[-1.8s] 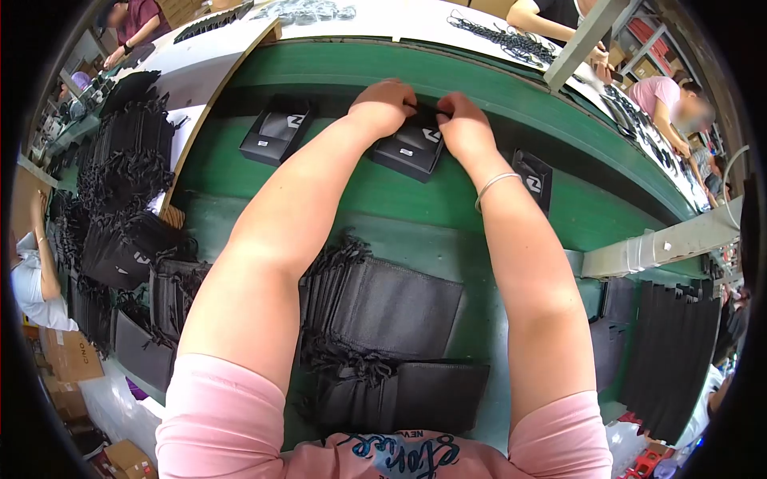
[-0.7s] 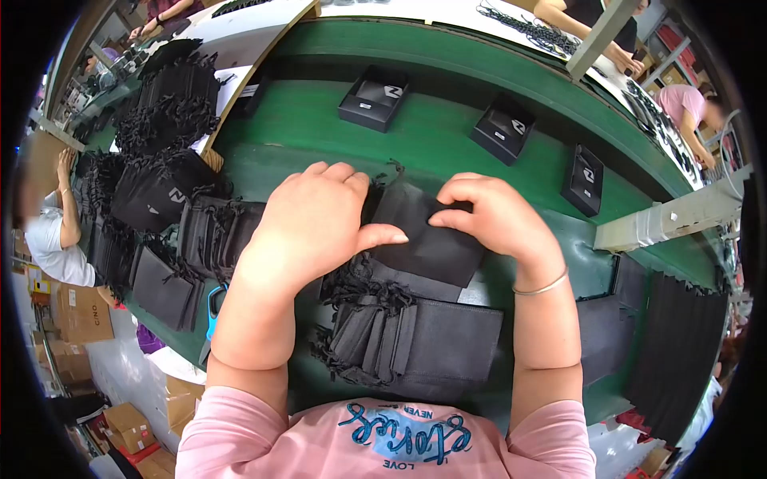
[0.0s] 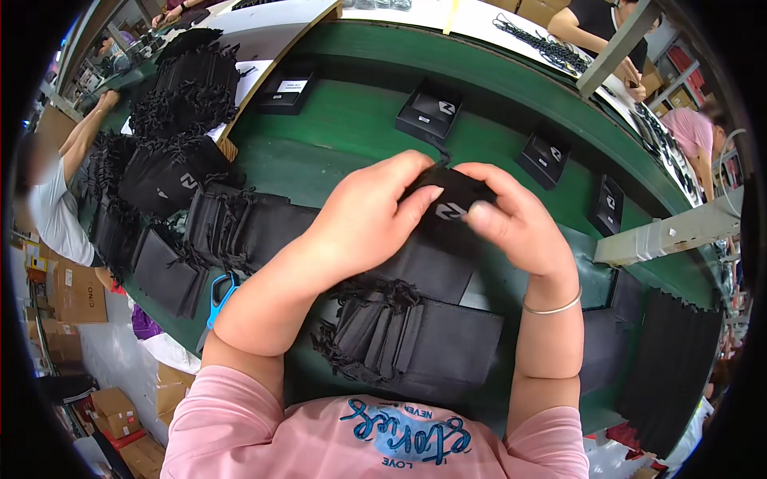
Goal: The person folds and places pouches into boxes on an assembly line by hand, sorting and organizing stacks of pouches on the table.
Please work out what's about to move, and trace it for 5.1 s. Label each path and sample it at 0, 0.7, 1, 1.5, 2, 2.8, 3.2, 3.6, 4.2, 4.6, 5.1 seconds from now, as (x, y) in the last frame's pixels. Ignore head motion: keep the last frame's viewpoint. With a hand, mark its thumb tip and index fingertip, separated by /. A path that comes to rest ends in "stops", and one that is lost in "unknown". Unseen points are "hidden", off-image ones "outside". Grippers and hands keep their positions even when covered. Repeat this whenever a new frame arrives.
black drawstring pouch: (446, 206) (456, 214) (428, 179) (339, 61) (374, 104) (559, 159) stops
open black cardboard box: hidden (253, 84) (253, 84) (253, 84) (253, 84) (332, 93) (354, 52) (430, 69) (278, 27) (258, 42) (258, 42)
left hand: (431, 210)/(429, 182) (441, 195)/(449, 173) (414, 157)/(428, 143) (340, 52)/(345, 42) (376, 89)/(380, 81) (325, 87)/(315, 90) (341, 58)/(334, 70) (398, 57)/(391, 70) (256, 17)/(252, 17) (339, 133)/(324, 131) (402, 250)/(394, 206)
right hand: (461, 210)/(459, 191) (467, 203)/(470, 189) (451, 169)/(454, 152) (369, 59)/(373, 52) (401, 92)/(400, 84) (368, 119)/(367, 101) (398, 57)/(396, 45) (499, 53)/(491, 44) (504, 204)/(499, 195) (440, 216)/(441, 200) (447, 245)/(451, 234)

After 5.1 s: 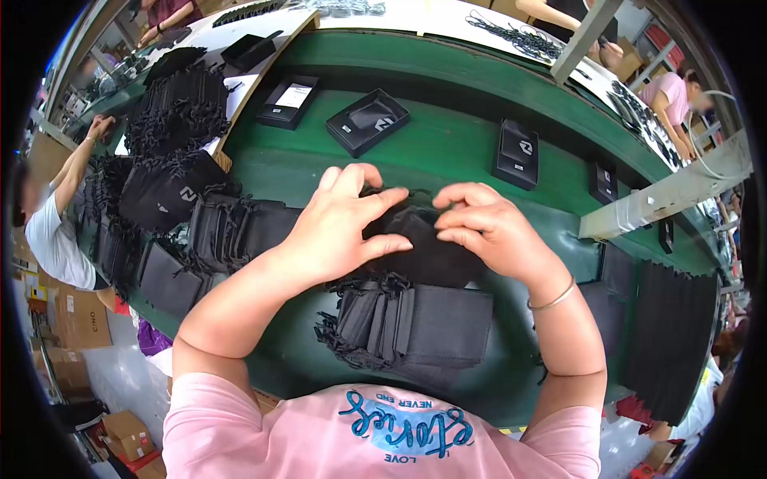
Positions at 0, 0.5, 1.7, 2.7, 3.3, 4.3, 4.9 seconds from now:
black drawstring pouch: (428, 245) (449, 229) (349, 227) (398, 116) (426, 130) (485, 124) (485, 124)
black drawstring pouch: hidden hidden hidden (393, 237) (393, 237) (431, 234) (415, 206)
left hand: (402, 239)/(391, 200) (421, 245)/(437, 215) (340, 217)/(351, 187) (386, 89)/(390, 81) (410, 99)/(414, 81) (392, 246)/(386, 216) (398, 196)/(399, 180)
right hand: (443, 231)/(445, 221) (444, 212)/(440, 201) (366, 227)/(359, 209) (415, 93)/(415, 80) (439, 111)/(445, 102) (418, 212)/(413, 192) (423, 197)/(423, 179)

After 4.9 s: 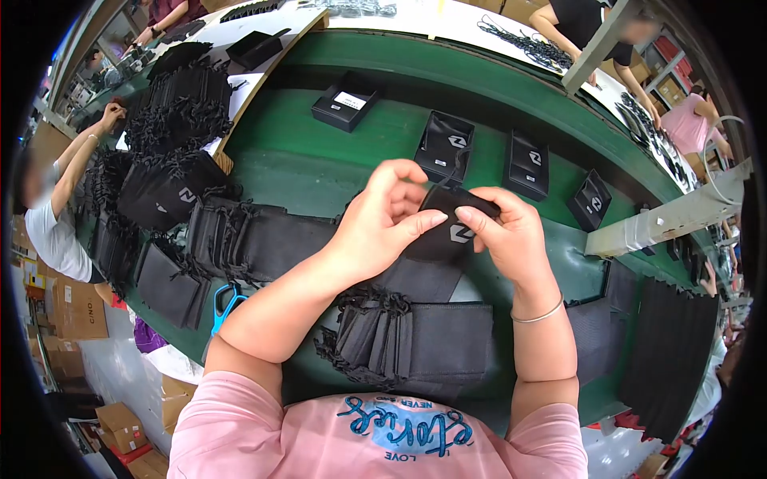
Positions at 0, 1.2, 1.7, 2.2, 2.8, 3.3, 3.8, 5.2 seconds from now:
black drawstring pouch: (448, 228) (406, 95) (429, 123) (526, 147) stops
black drawstring pouch: hidden (414, 255) (414, 255) (414, 255) (424, 242) (433, 221) (434, 237) (394, 92)
left hand: (436, 219)/(437, 201) (399, 83)/(403, 74) (423, 99)/(425, 91) (418, 125)/(407, 114) (399, 236)/(381, 198) (404, 234)/(410, 212) (419, 226)/(430, 203) (391, 74)/(391, 67)
right hand: (460, 220)/(460, 200) (423, 89)/(423, 87) (447, 112)/(450, 102) (447, 188)/(453, 175) (439, 226)/(440, 212) (443, 224)/(439, 211) (437, 231)/(437, 216) (415, 79)/(415, 75)

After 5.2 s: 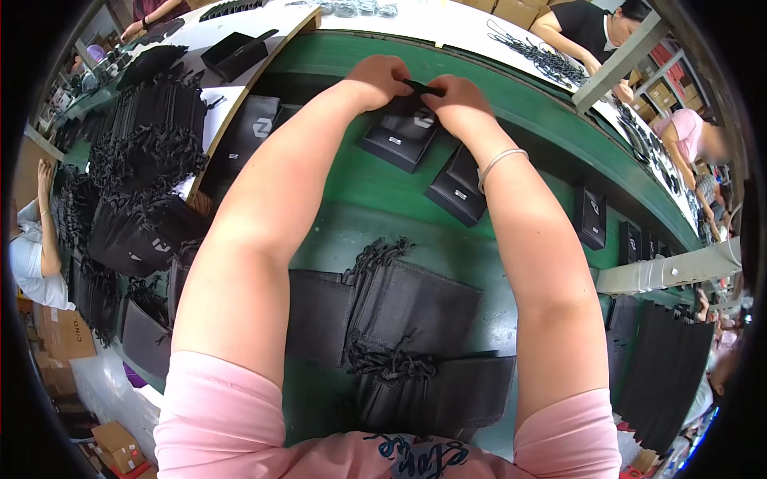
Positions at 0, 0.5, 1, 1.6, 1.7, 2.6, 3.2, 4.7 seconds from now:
black drawstring pouch: (411, 116) (438, 143) (530, 208) stops
black drawstring pouch: (425, 311) (425, 311) (425, 311) (438, 315) (434, 323) (441, 314) (448, 330) (432, 152)
left hand: (404, 91)/(404, 82) (431, 119)/(438, 97) (398, 224)/(381, 213) (415, 316)/(389, 262) (422, 324)/(400, 272) (426, 319)/(425, 293) (433, 312)/(440, 285) (416, 134)/(422, 107)
right hand: (435, 101)/(433, 94) (453, 125)/(457, 113) (459, 275)/(460, 261) (462, 302)/(468, 292) (479, 330)/(479, 318) (477, 306)/(461, 299) (466, 319)/(461, 301) (431, 168)/(438, 173)

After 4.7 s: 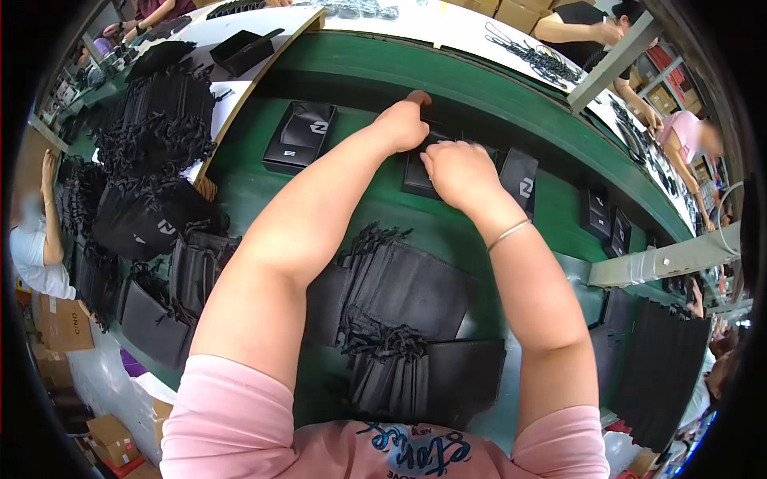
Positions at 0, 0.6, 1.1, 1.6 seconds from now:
black drawstring pouch: (431, 146) (483, 169) stops
black drawstring pouch: (419, 293) (404, 287) (460, 291) (458, 263)
left hand: (416, 129)/(423, 105) (396, 263)/(374, 243) (431, 308)/(431, 281) (453, 291)/(478, 268)
right hand: (429, 161)/(437, 166) (431, 277)/(439, 261) (474, 284)/(473, 277) (480, 279)/(476, 276)

